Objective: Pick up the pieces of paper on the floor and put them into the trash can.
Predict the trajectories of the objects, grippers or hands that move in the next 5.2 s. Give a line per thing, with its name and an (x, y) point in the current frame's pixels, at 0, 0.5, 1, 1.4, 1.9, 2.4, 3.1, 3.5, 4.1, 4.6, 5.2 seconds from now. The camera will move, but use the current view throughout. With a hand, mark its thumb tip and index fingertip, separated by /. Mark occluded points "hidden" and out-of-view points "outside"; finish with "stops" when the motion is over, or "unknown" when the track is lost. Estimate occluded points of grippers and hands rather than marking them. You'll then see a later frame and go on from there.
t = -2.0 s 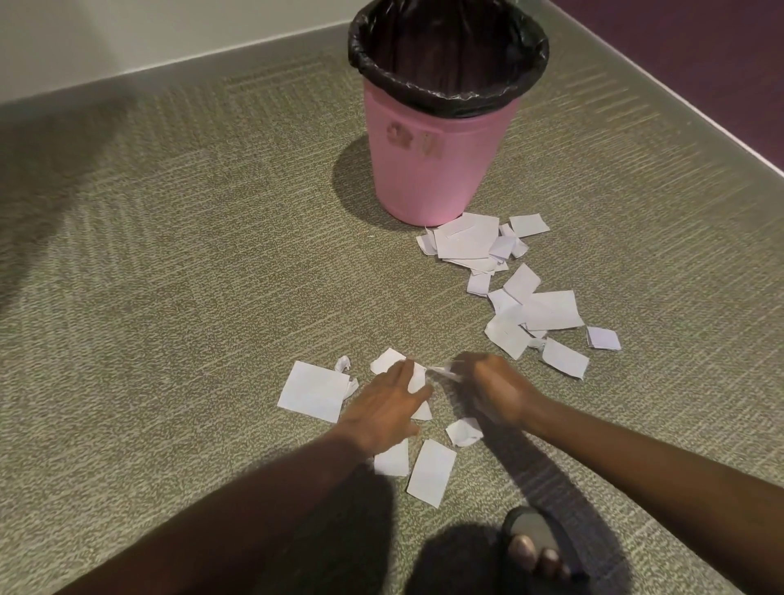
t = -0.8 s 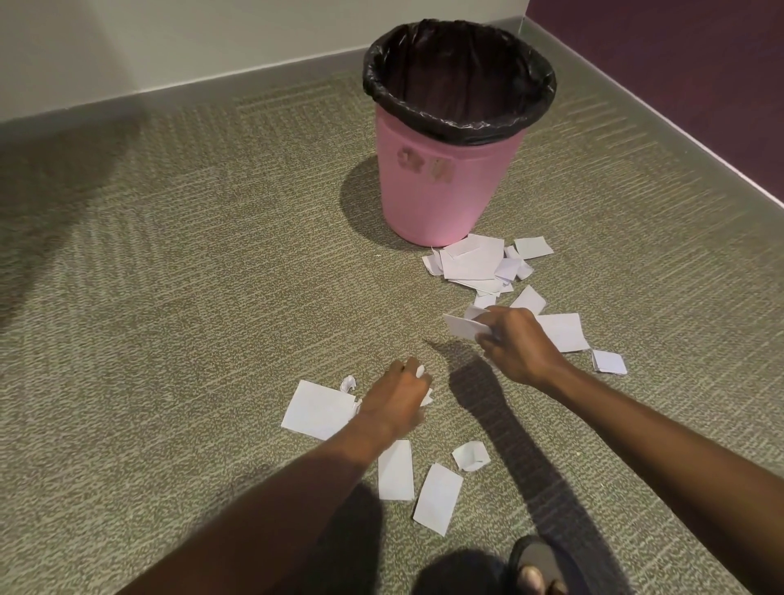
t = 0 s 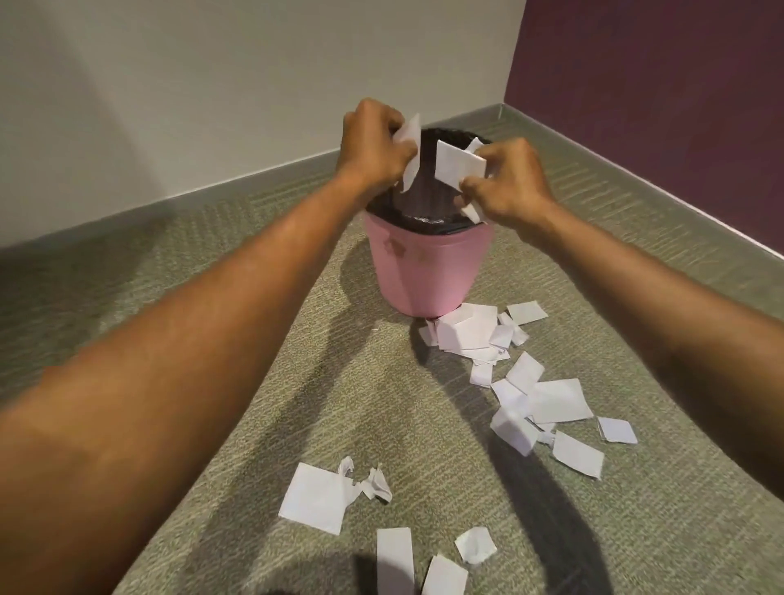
large square white paper piece: (315, 498) (315, 498) (315, 498) (335, 499) (346, 494) (367, 475) (411, 129) hidden hidden hidden hidden
crumpled white paper scraps: (371, 483) (371, 483) (371, 483) (371, 483) (362, 485) (428, 466) (457, 167) hidden hidden hidden hidden
two rectangular white paper slips: (414, 567) (414, 567) (414, 567) (414, 567) (414, 567) (414, 567) (414, 567) (414, 567) (414, 567) (414, 567) outside
small crumpled white paper piece: (475, 545) (475, 545) (475, 545) (475, 545) (475, 545) (475, 545) (475, 545) (475, 545) (475, 545) (462, 551) (475, 519)
left hand: (403, 146)/(401, 147) (428, 155)/(406, 123) (346, 362)/(331, 348) (338, 520)/(332, 449) (337, 500)/(351, 452) (347, 476)/(364, 461) (420, 145)/(406, 125) (425, 173)/(411, 140) (428, 583)/(434, 504) (388, 585)/(407, 554) outside/(477, 589)
right hand: (466, 190)/(456, 184) (463, 155)/(464, 159) (459, 359)/(456, 357) (390, 452)/(390, 399) (394, 501)/(374, 490) (446, 467)/(432, 463) (443, 162)/(442, 159) (468, 168)/(468, 151) (456, 445)/(448, 430) (487, 565)/(456, 529) (486, 531)/(467, 507)

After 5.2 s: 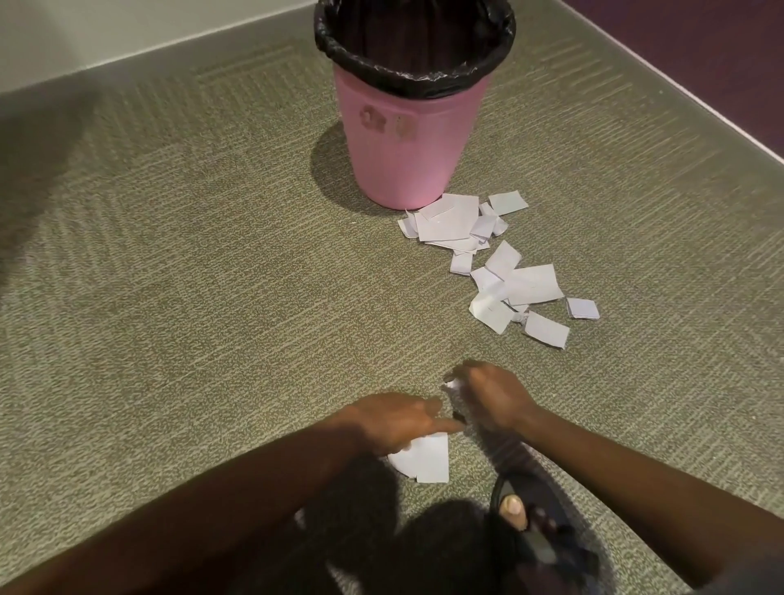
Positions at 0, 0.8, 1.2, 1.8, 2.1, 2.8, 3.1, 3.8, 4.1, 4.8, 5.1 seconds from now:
two rectangular white paper slips: (421, 458) (410, 421) (416, 377) (386, 49) outside hidden hidden hidden hidden hidden hidden
small crumpled white paper piece: (453, 386) (521, 322) (501, 319) (493, 106) (447, 17) hidden hidden hidden hidden hidden hidden
white paper slip: (491, 312) (491, 312) (491, 312) (491, 312) (491, 312) (491, 312) (491, 312) (485, 300) (482, 298) stops
bunch of flat white paper pieces: (546, 330) (546, 330) (546, 330) (546, 330) (546, 330) (546, 330) (545, 326) (566, 308) (566, 303) (579, 302) (553, 282)
left hand: (435, 454)/(456, 435) (405, 410)/(408, 402) (409, 365)/(409, 354) (380, 58)/(369, 60) outside (457, 276)/(456, 265) (481, 323)/(501, 269) (458, 301)/(486, 265) (464, 305)/(476, 273) (466, 304)/(476, 276) (464, 296)/(470, 291)
right hand: (463, 393)/(447, 377) (530, 330)/(529, 325) (509, 328)/(508, 320) (489, 108)/(489, 111) (442, 23)/outside (545, 289)/(554, 255) (533, 338)/(570, 294) (548, 332)/(573, 282) (553, 324)/(566, 288) (565, 317)/(581, 308) (555, 287)/(557, 285)

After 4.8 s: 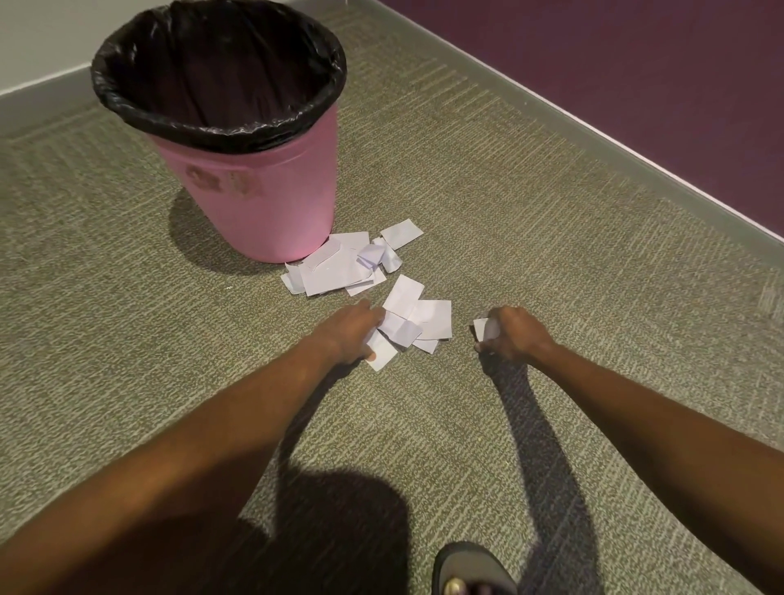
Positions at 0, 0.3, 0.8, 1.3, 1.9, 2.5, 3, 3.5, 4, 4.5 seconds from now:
white paper slip: (381, 351) (377, 351) (372, 339) (271, 190) hidden hidden hidden hidden hidden hidden
bunch of flat white paper pieces: (485, 330) (453, 317) (425, 326) (375, 210) hidden hidden hidden hidden hidden hidden
narrow white paper piece: hidden hidden hidden hidden hidden hidden (308, 262) (325, 266) (292, 211) (167, 52)
small folded white paper scraps: (375, 255) (375, 255) (375, 255) (375, 255) (375, 255) (375, 255) (362, 266) (380, 272) (380, 240) (280, 22)
left hand: (371, 357)/(377, 322) (366, 350)/(372, 341) (362, 340)/(362, 326) (288, 209)/(280, 202) (165, 28)/outside (291, 307)/(291, 285) (321, 300)/(315, 258) (293, 297)/(299, 289) (268, 242)/(271, 245) (178, 59)/(163, 75)
right hand: (476, 348)/(489, 335) (457, 322)/(460, 319) (448, 317)/(447, 327) (410, 214)/(411, 213) (288, 26)/(285, 30) (380, 299)/(384, 257) (363, 292)/(358, 254) (382, 277)/(384, 277) (369, 237)/(371, 245) (264, 26)/(280, 14)

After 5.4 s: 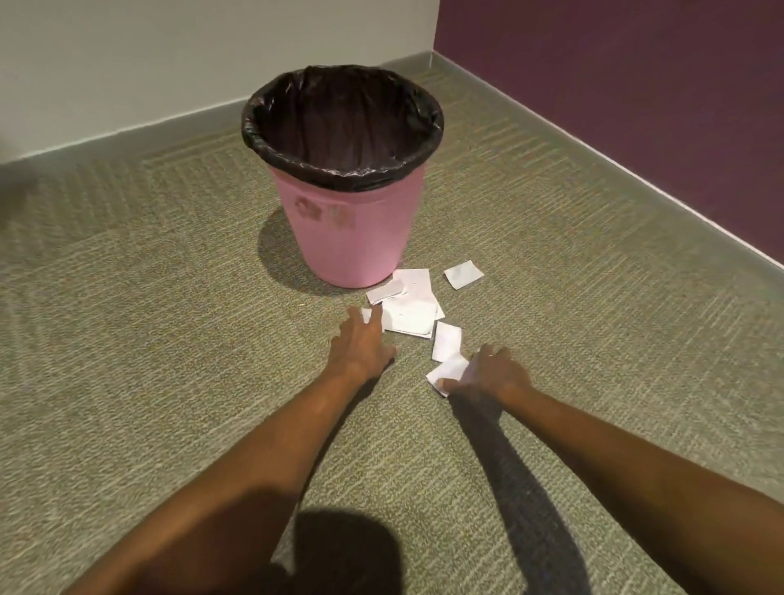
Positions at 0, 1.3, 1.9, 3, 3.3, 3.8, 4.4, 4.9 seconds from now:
bunch of small white paper slips: (450, 364) (445, 338) (452, 346) (391, 103) hidden hidden hidden hidden
small white paper pieces: (370, 317) hidden (422, 310) (348, 72) hidden hidden hidden hidden
large white paper pieces: (413, 301) (413, 301) (413, 301) (413, 301) (413, 301) (413, 301) (411, 287) (443, 295)
narrow white paper slips: (385, 292) (385, 292) (385, 292) (385, 292) (385, 292) (385, 292) (385, 292) (403, 296)
left hand: (396, 348)/(378, 306) (417, 326)/(432, 295) (402, 331)/(406, 325) (323, 93)/(319, 35) (291, 106)/(298, 28) (361, 270)/(356, 271) (389, 314)/(383, 278) (416, 327)/(400, 282)
right hand: (431, 381)/(483, 356) (445, 347)/(442, 333) (454, 352)/(450, 329) (397, 110)/(407, 65) (421, 89)/(408, 65) (417, 285)/(424, 250) (407, 299)/(433, 281) (443, 316)/(447, 311)

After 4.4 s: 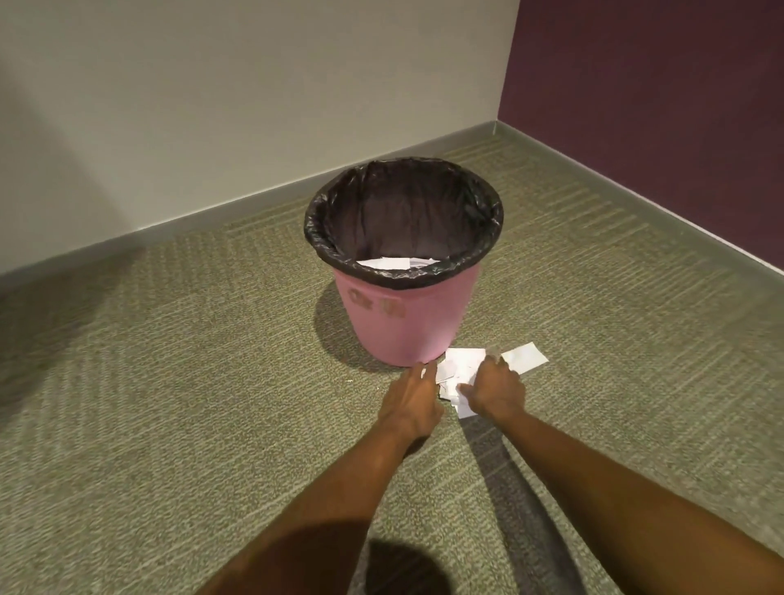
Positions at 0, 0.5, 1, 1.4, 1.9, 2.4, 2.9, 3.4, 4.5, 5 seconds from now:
large white paper pieces: (464, 371) (500, 382) (475, 386) (482, 384) (587, 255) (434, 200) hidden hidden hidden hidden
narrow white paper slips: (441, 373) (456, 380) (450, 384) (439, 387) (447, 250) hidden hidden hidden hidden hidden
square white paper piece: hidden hidden (462, 411) (462, 411) (462, 411) (462, 411) (462, 411) (477, 394) (484, 380) (378, 200)
small rectangular white paper piece: (524, 358) (524, 358) (524, 358) (524, 358) (524, 358) (524, 358) (524, 358) (513, 363) (530, 350) (475, 200)
left hand: (438, 405)/(434, 363) (468, 421)/(452, 365) (435, 386)/(440, 385) (418, 393)/(421, 395) (413, 275)/(421, 258) (357, 210)/(364, 178) (432, 428)/(431, 409) (475, 411)/(466, 365) (458, 385)/(466, 377) (331, 224)/(344, 211)
right hand: (459, 386)/(489, 366) (499, 409)/(504, 401) (482, 405)/(489, 388) (494, 399)/(501, 388) (566, 280)/(593, 247) (442, 202)/(460, 173) (512, 323)/(520, 324) (526, 389)/(505, 350) (534, 366)/(527, 363) (483, 218)/(479, 204)

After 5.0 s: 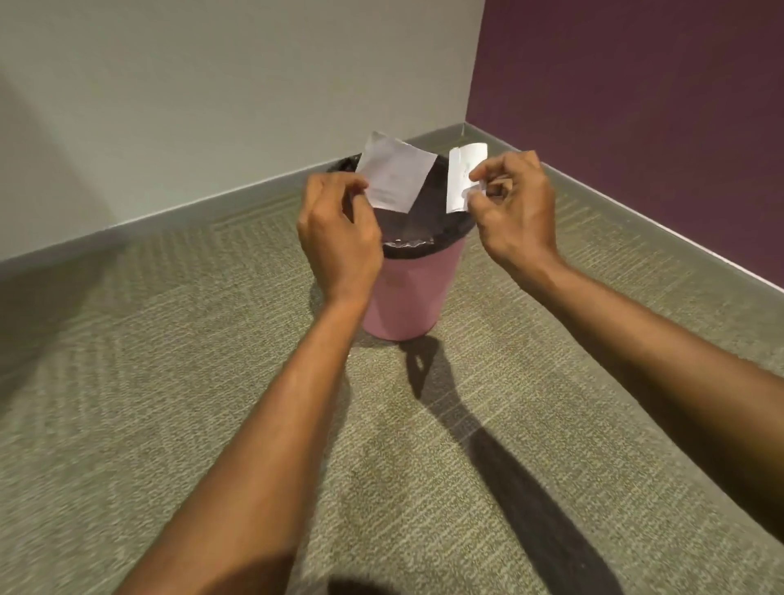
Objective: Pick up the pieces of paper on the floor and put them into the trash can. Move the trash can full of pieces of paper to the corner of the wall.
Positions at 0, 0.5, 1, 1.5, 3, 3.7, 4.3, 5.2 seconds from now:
pink trash can with black liner: (407, 245) (407, 245) (407, 245) (407, 245) (399, 207) outside outside outside
left hand: (351, 195)/(362, 183) (331, 191)/(329, 187) (329, 204)/(320, 199) (327, 184)/(297, 177) (310, 135)/(303, 145) outside outside outside
right hand: (474, 190)/(471, 178) (463, 195)/(447, 190) (470, 204)/(461, 200) (512, 188)/(507, 177) (477, 145)/(479, 152) outside outside outside

